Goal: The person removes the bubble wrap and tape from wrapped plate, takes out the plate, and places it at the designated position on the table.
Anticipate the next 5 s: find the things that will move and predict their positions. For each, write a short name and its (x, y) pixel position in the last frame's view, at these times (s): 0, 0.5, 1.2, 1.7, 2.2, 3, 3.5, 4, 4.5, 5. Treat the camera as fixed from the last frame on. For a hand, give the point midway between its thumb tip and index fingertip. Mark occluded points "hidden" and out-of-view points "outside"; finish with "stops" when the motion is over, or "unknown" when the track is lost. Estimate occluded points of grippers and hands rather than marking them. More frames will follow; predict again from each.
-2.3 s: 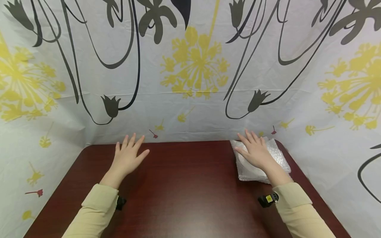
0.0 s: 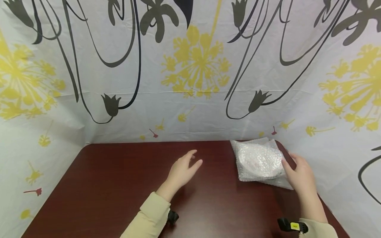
left hand: (203, 155) (214, 155) (225, 156) (228, 157) (234, 158) (237, 157) (239, 157) (239, 157) (241, 159) (243, 161)

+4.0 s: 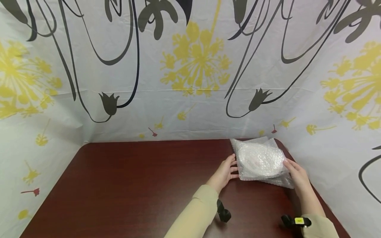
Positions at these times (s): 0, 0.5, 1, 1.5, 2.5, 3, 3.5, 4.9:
white plate with red characters: (260, 159) (261, 161) (261, 162) (258, 160) (249, 159) (242, 161) (235, 163) (211, 175)
bubble wrap sheet: (260, 160) (260, 162) (261, 162) (258, 161) (249, 159) (242, 161) (234, 163) (210, 176)
left hand: (239, 156) (241, 158) (243, 160) (241, 159) (231, 159) (224, 161) (216, 164) (194, 178)
right hand: (290, 160) (289, 161) (289, 161) (284, 160) (276, 162) (272, 164) (263, 166) (238, 176)

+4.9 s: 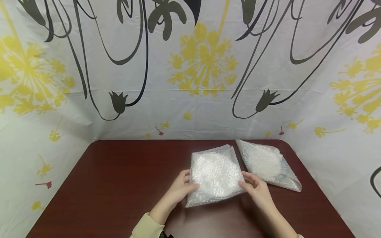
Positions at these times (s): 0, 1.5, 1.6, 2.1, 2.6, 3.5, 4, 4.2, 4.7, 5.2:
white plate with red characters: (216, 175) (202, 187) (201, 187) (199, 188) stops
bubble wrap sheet: (215, 176) (201, 188) (200, 189) stops
left hand: (199, 177) (184, 191) (184, 191) (182, 193) (182, 194) (181, 187) (182, 174) stops
right hand: (243, 177) (227, 189) (227, 189) (225, 190) (225, 190) (224, 188) (220, 182) (219, 181) (211, 178) (205, 176)

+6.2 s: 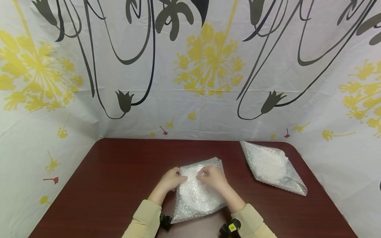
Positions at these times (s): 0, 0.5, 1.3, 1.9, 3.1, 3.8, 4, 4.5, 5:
left hand: (187, 174) (187, 174) (188, 175) (188, 176) (187, 174) (184, 168) stops
right hand: (201, 177) (201, 177) (202, 177) (201, 179) (210, 196) (216, 214) (215, 217) (215, 215) (219, 212)

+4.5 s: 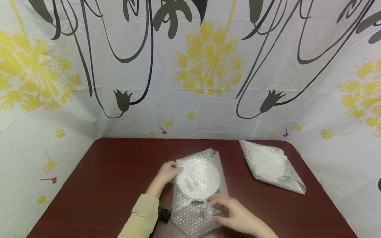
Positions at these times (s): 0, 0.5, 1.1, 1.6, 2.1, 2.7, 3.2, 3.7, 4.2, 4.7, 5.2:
left hand: (183, 166) (181, 166) (178, 169) (175, 171) (172, 172) (163, 172) (153, 174) (145, 175) (147, 177) (154, 179) (159, 179)
right hand: (214, 214) (218, 212) (221, 207) (225, 202) (228, 199) (232, 200) (235, 200) (236, 199) (238, 200) (239, 199) (240, 197)

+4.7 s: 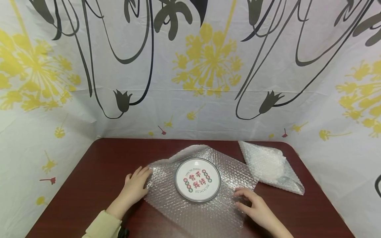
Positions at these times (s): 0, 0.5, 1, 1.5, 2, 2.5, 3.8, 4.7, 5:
left hand: (153, 179) (158, 180) (158, 179) (159, 180) (159, 180) (160, 182) (179, 179) (179, 181) (180, 182)

